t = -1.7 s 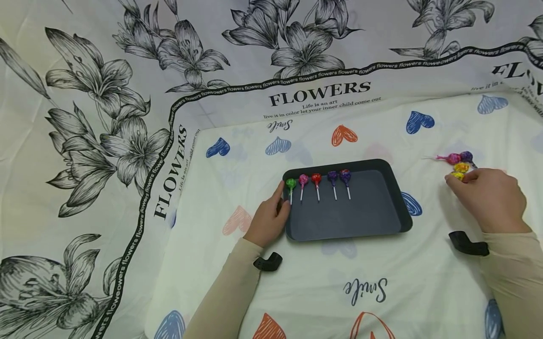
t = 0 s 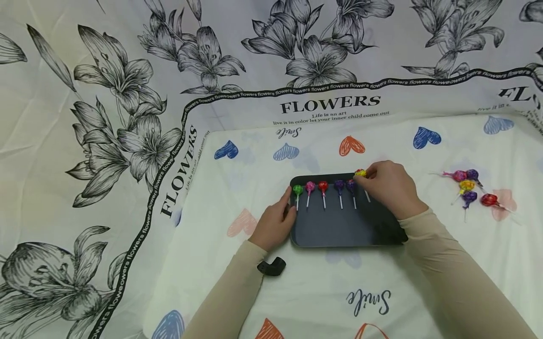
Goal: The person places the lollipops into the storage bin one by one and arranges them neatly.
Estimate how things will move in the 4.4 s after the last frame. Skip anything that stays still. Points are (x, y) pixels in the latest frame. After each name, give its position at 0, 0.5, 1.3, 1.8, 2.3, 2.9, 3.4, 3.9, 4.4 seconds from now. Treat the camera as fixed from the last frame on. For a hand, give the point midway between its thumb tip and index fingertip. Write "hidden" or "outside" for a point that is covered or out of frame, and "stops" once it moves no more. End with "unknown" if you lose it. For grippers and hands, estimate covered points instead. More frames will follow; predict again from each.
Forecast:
right hand: (356, 180) (361, 191) (363, 193) (363, 193) (364, 195) (373, 187) (388, 183) (406, 180) (422, 178)

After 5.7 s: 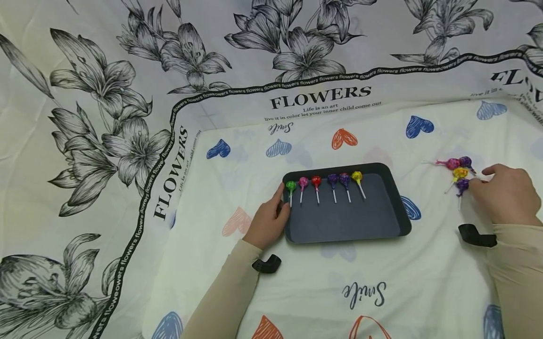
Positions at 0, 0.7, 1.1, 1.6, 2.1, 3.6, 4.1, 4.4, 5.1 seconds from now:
red lollipop: hidden hidden (483, 183) (472, 176) (440, 167) (373, 170) (369, 175) stops

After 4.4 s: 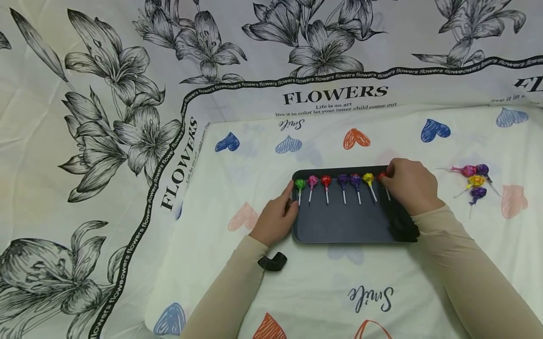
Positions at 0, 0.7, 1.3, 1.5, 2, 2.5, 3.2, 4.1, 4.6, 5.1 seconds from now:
right hand: (382, 179) (384, 178) (390, 175) (394, 173) (418, 172) (446, 176) (477, 182) (478, 191) stops

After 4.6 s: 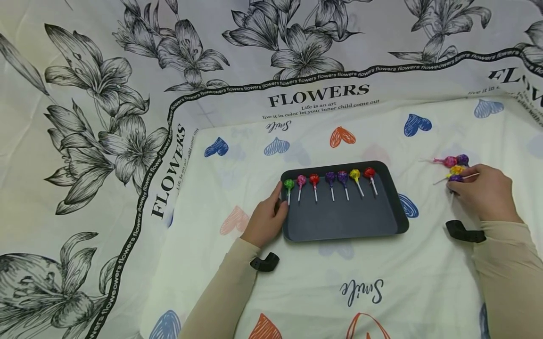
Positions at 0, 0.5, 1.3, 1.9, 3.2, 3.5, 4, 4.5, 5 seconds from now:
purple lollipop: (456, 180) (455, 179) (420, 174) (384, 182) (331, 201) (321, 204) (302, 211) (294, 212) (296, 213)
right hand: (457, 182) (456, 182) (415, 176) (378, 182) (326, 204) (316, 207) (296, 213) (288, 214) (288, 216)

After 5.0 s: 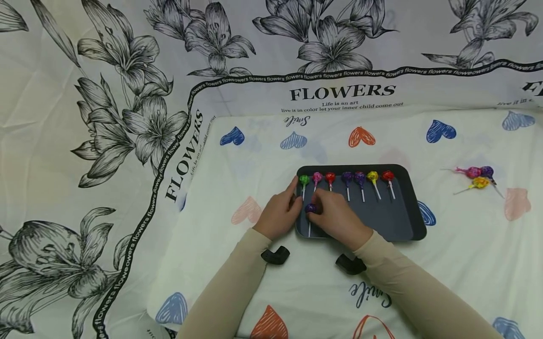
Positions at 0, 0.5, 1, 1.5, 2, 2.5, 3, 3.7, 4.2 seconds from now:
right hand: (304, 212) (305, 214) (313, 211) (336, 201) (362, 190) (390, 179) (426, 168) (471, 166) (490, 172)

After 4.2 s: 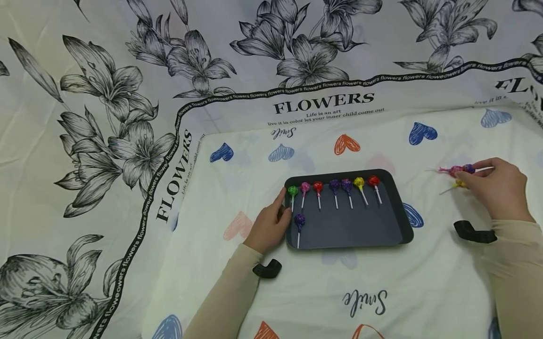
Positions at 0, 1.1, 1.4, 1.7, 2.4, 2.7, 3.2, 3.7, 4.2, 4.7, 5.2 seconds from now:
yellow-orange lollipop: (460, 184) (457, 180) (454, 180) (451, 179) (437, 178) (427, 180) (411, 185) (392, 195) (375, 205) (351, 210) (328, 209)
right hand: (468, 171) (457, 179) (451, 178) (449, 177) (430, 175) (420, 177) (404, 184) (384, 195) (368, 205) (347, 210) (324, 210)

